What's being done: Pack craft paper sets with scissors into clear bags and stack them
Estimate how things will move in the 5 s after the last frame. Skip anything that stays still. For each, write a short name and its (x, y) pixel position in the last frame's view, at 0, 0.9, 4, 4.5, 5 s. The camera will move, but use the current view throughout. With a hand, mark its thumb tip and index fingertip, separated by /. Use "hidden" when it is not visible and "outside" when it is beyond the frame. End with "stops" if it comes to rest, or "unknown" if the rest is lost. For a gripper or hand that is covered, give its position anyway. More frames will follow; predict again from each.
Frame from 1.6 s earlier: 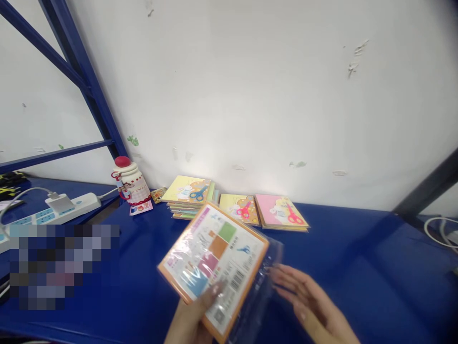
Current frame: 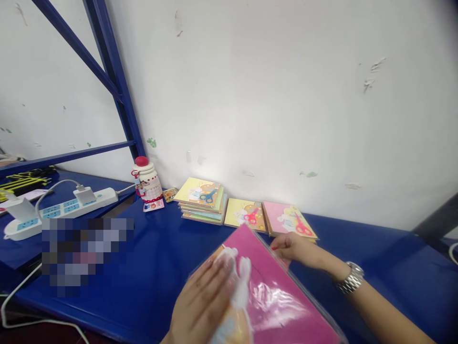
pink craft paper set in clear bag: (263, 294) (270, 309) (263, 304) (242, 291) (221, 278)
pink scissors: hidden (254, 259) (229, 304) hidden hidden
left hand: (222, 292)/(215, 278) (247, 326)/(279, 318) (226, 309)/(218, 287) unknown
right hand: (267, 253)/(267, 260) (236, 249)/(239, 256) (224, 254)/(233, 257) (264, 210)/(239, 220) (253, 271)/(242, 256)

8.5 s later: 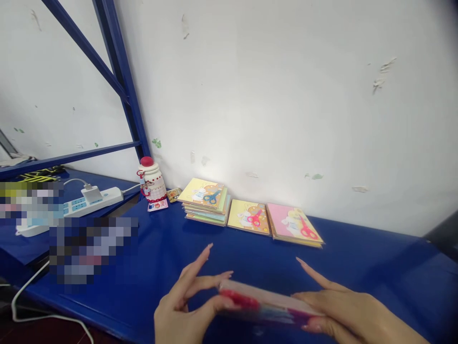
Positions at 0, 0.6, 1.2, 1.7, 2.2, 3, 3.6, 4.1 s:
pink craft paper set in clear bag: (269, 303) (267, 276) (190, 249) (191, 266) (204, 271) (242, 284) (239, 285) (190, 267)
pink scissors: (242, 300) (269, 248) (204, 232) (209, 246) hidden hidden hidden hidden
left hand: (228, 288)/(206, 248) (256, 317)/(250, 270) (187, 266)/(185, 241) (214, 322)/(214, 273) unknown
right hand: (313, 324)/(286, 301) (296, 288)/(285, 287) (264, 249)/(262, 229) (235, 251)/(230, 228) (305, 254)/(257, 238) (277, 275)/(254, 272) (272, 285)/(247, 261) (215, 302)/(197, 286)

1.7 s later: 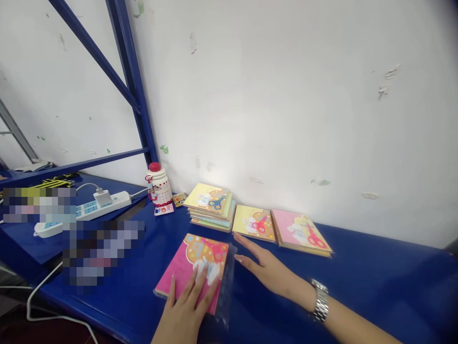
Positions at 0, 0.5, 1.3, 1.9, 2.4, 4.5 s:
pink craft paper set in clear bag: (195, 271) (209, 277) (247, 292) (244, 292) (195, 272) (232, 306)
pink scissors: (213, 251) hidden hidden hidden hidden (254, 292)
right hand: (240, 258)/(235, 234) (311, 263)/(262, 244) (283, 283)/(259, 280) (277, 294)/(252, 268) (220, 310)/(202, 292) (270, 320)/(248, 274)

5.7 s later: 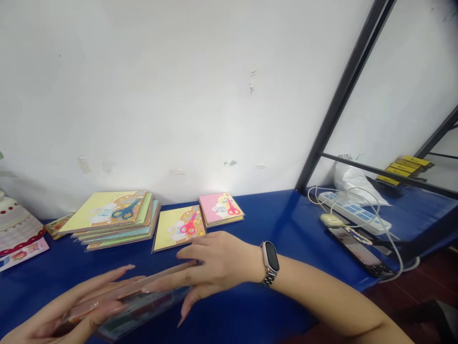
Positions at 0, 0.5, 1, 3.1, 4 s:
pink craft paper set in clear bag: (132, 301) (145, 302) (70, 329) outside (110, 319)
right hand: (177, 326)/(152, 284) (190, 290)/(166, 275) outside outside (129, 286)/(136, 292)

